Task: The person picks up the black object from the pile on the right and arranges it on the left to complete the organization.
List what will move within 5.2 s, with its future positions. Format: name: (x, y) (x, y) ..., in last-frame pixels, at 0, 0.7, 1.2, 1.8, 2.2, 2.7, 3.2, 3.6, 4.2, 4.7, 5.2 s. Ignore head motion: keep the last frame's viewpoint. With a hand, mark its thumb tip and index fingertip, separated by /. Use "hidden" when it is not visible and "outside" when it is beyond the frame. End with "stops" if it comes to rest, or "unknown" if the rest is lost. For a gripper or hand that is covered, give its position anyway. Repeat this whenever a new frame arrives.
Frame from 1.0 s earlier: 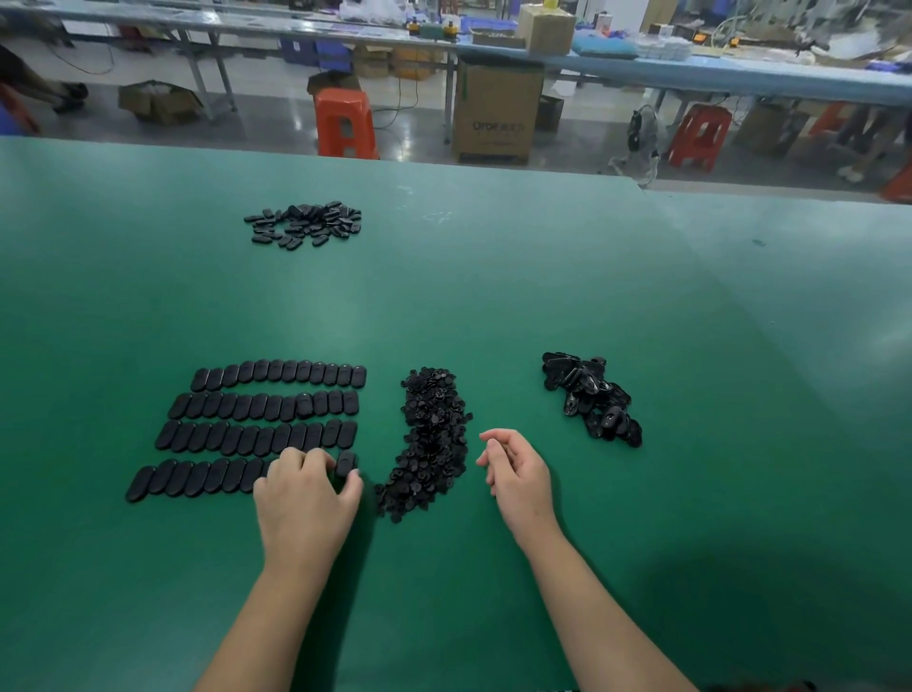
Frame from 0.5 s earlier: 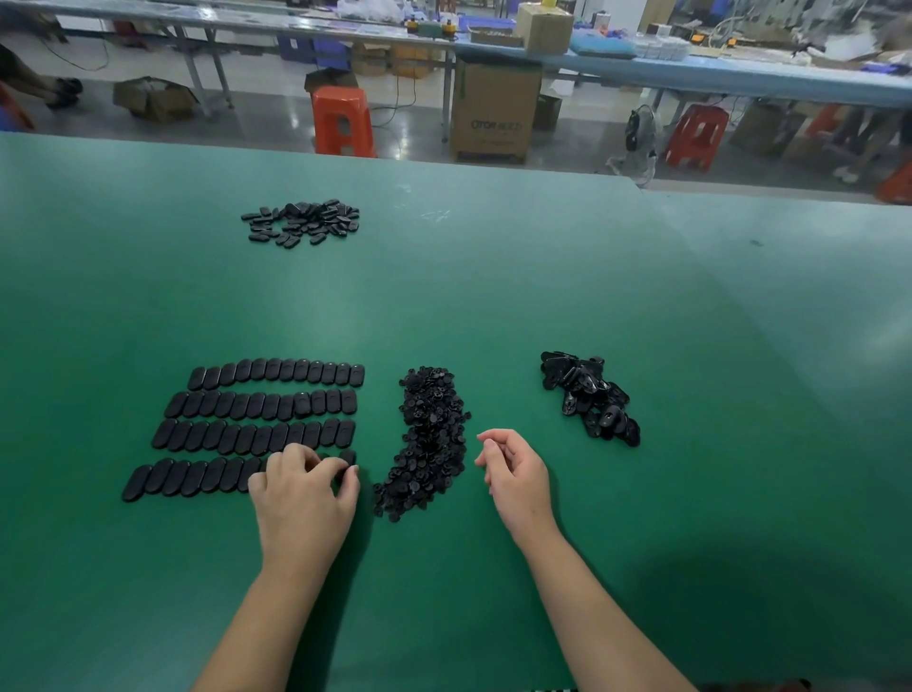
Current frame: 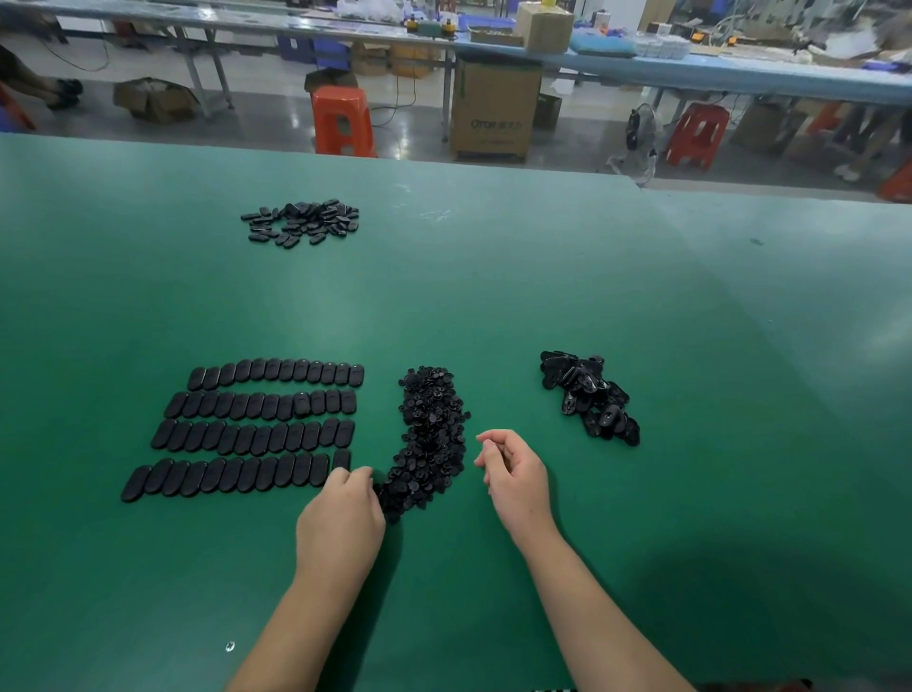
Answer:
black oval plastic shell: hidden hidden hidden (549, 413) (539, 407) (526, 416) (496, 431) (501, 429) (493, 431) stops
small black plastic insert: hidden hidden hidden hidden hidden hidden (411, 450) (411, 428) (451, 435) (475, 432) hidden
left hand: (363, 482)/(367, 478) (377, 480)/(378, 485) (391, 459)/(392, 458) (400, 463)/(400, 457) (398, 468)/(402, 451) (403, 465)/(405, 447) (405, 463)/(411, 442) (407, 435)/(406, 428) (448, 439)/(452, 436) (470, 437)/(476, 432) (476, 432)/(485, 434)
right hand: (488, 446)/(475, 443) (487, 446)/(474, 445) (487, 440)/(475, 440) (555, 424)/(559, 426) (548, 419)/(539, 401) (540, 418)/(535, 415) (502, 444)/(496, 429) (499, 440)/(499, 434) (490, 445)/(486, 429) (493, 449)/(483, 429) (490, 450)/(479, 431)

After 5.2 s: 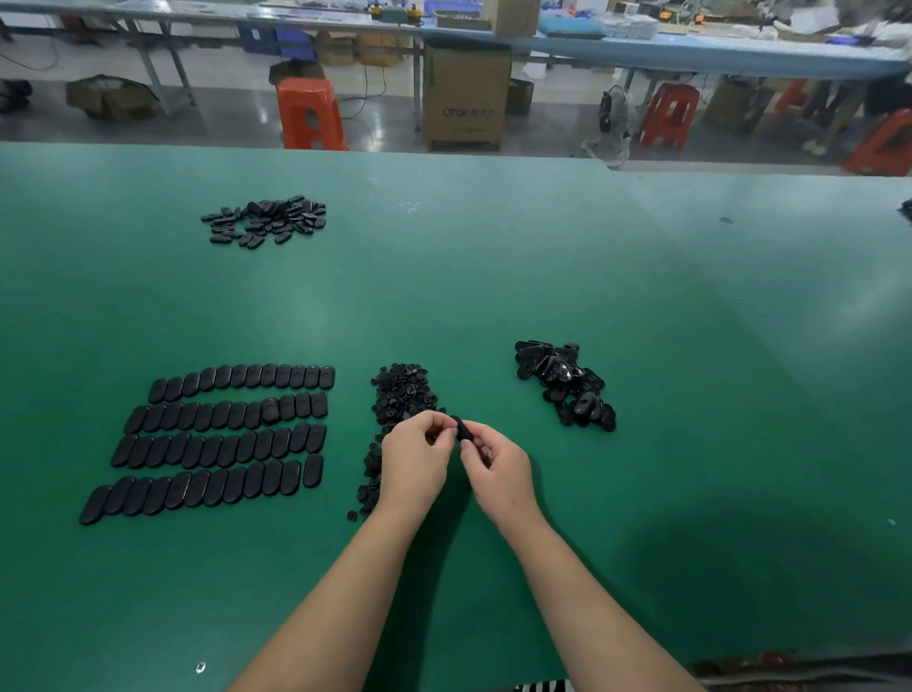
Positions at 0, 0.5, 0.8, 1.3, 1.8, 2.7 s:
right hand: (465, 446)/(453, 426) (465, 434)/(458, 437) (468, 434)/(461, 432) (466, 435)/(456, 437) (471, 437)/(458, 433) (478, 429)/(461, 430)

